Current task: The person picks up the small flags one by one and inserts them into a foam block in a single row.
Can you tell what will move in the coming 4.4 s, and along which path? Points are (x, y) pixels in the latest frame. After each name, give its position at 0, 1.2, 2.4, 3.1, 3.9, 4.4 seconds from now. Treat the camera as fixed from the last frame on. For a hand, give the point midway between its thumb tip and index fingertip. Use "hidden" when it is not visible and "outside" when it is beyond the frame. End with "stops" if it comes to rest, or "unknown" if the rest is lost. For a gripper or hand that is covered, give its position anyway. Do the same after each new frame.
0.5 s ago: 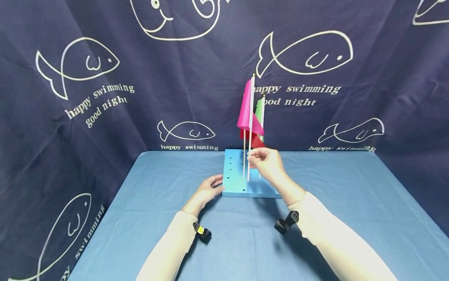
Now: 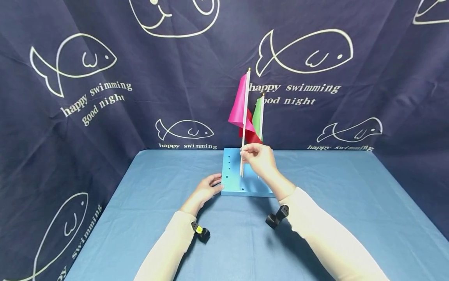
small pink flag on a white stick: (244, 115) (232, 118) (227, 129) (225, 131) (224, 132) (222, 133)
right hand: (245, 152) (233, 152) (230, 160) (230, 162) (230, 164) (230, 166)

